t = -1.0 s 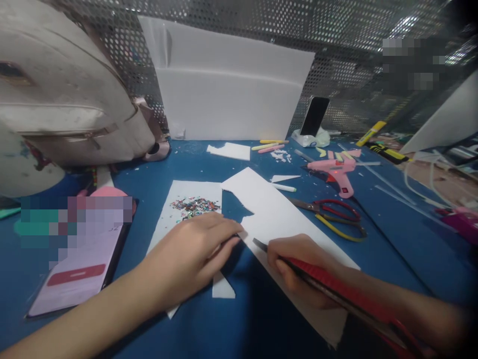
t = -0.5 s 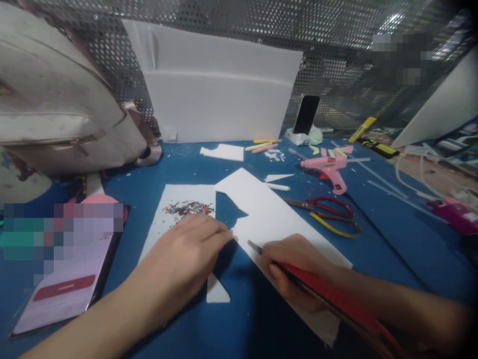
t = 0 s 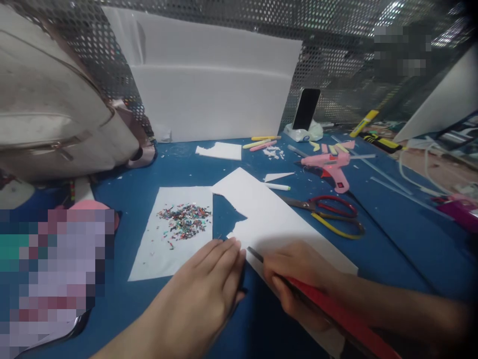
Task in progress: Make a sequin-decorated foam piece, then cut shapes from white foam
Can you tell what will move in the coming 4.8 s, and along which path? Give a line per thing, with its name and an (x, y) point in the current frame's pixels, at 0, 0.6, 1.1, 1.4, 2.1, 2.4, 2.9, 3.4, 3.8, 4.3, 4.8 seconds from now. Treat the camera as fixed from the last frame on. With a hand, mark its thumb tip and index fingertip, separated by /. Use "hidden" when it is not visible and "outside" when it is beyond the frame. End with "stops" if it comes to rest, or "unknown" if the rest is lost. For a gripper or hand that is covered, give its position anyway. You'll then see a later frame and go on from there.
large white foam sheet with notched edge: (278, 229) (278, 229) (278, 229) (278, 229) (275, 230) (270, 224) (275, 244) (237, 199) (237, 203) (240, 267) (225, 278)
red utility knife: (332, 309) (336, 310) (344, 307) (346, 315) (355, 345) outside outside (473, 273) (398, 215) (397, 202) (466, 258)
left hand: (245, 288)/(250, 256) (241, 281)/(250, 256) (232, 280)/(253, 257) (234, 248)/(242, 231) (244, 242)/(233, 213) (249, 252)/(243, 231) (292, 309)/(283, 327) (246, 237)/(251, 240) (252, 253)/(256, 248) (195, 197)/(236, 204) (222, 261)/(228, 228)
right hand: (276, 283)/(278, 291) (284, 287)/(290, 300) (283, 285)/(287, 296) (286, 290)/(288, 298) (300, 309)/(298, 320) (335, 351)/(333, 337) unknown

